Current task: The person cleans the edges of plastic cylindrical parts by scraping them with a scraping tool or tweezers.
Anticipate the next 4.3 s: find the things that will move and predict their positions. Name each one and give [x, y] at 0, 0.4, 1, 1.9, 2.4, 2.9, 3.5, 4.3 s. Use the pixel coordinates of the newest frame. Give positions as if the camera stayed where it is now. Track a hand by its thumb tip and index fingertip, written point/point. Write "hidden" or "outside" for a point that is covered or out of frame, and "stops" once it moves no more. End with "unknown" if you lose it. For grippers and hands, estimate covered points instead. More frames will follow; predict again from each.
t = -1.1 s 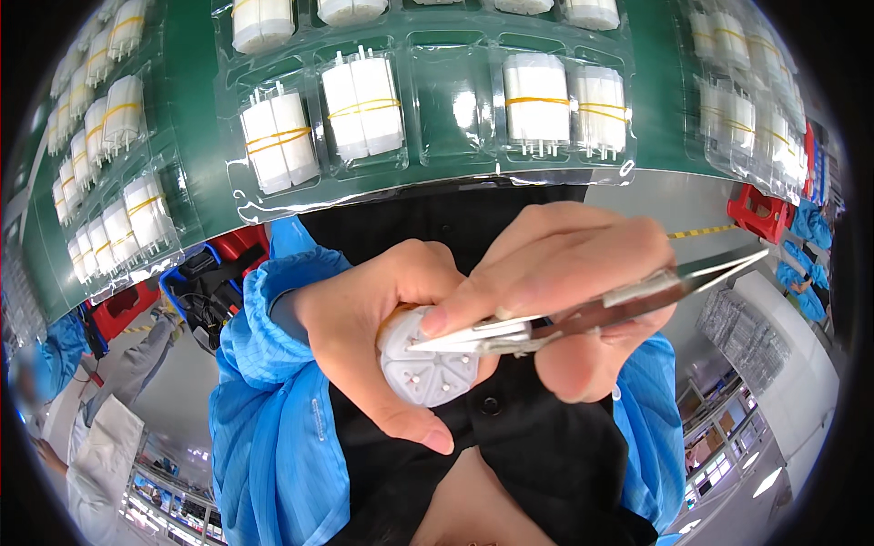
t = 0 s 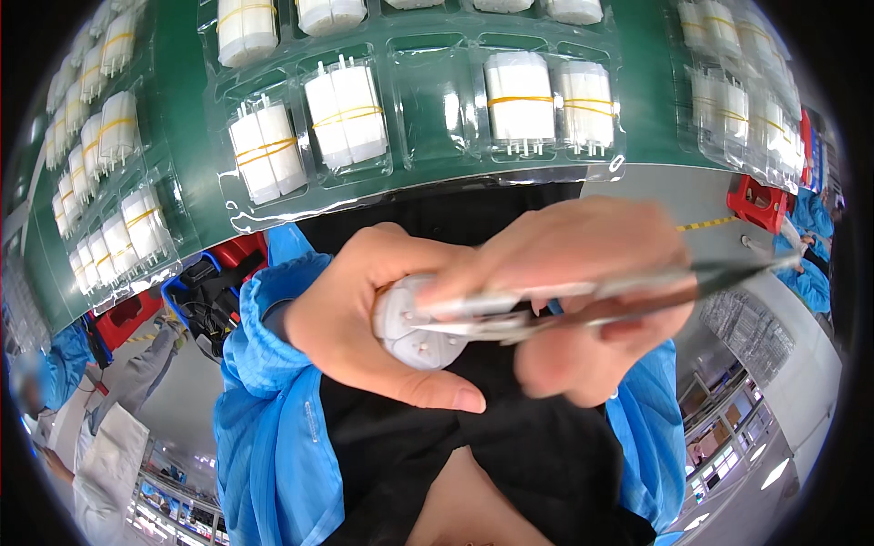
rubber-banded bundle of white plastic parts: [419, 322] [420, 307] [419, 309] [422, 335] [425, 309] [429, 286] [437, 115] [437, 115]
metal tweezers with white tips: [594, 304] [614, 314] [599, 333] [596, 321] [587, 296] [621, 293] [710, 244] [692, 221]
left hand: [445, 416]/[498, 329] [477, 364]/[461, 277] [485, 346]/[442, 260] [473, 379]/[456, 324] [492, 366]/[471, 293] [489, 340]/[472, 237] [571, 393]/[577, 333] outside
right hand: [500, 427]/[486, 292] [614, 415]/[561, 271] [557, 411]/[534, 302] [550, 400]/[538, 289] [577, 397]/[536, 274] [536, 352]/[507, 275] [727, 272]/[676, 201] [671, 222]/[661, 182]

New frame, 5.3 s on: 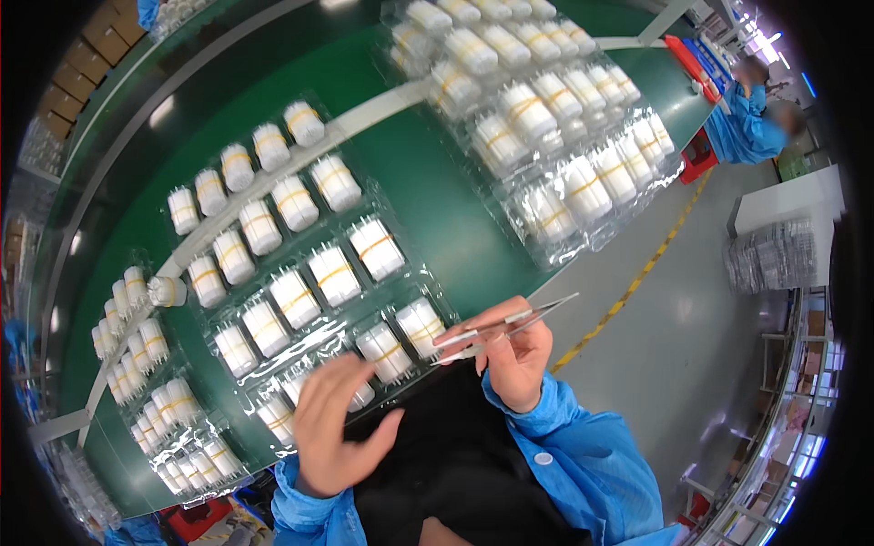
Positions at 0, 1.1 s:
metal tweezers with white tips: [505, 326] [429, 340]
rubber-banded bundle of white plastic parts: [385, 354] [309, 440]
left hand: [395, 414]/[365, 366] [342, 485]/[320, 412]
right hand: [496, 329]/[479, 324] [419, 350]/[405, 340]

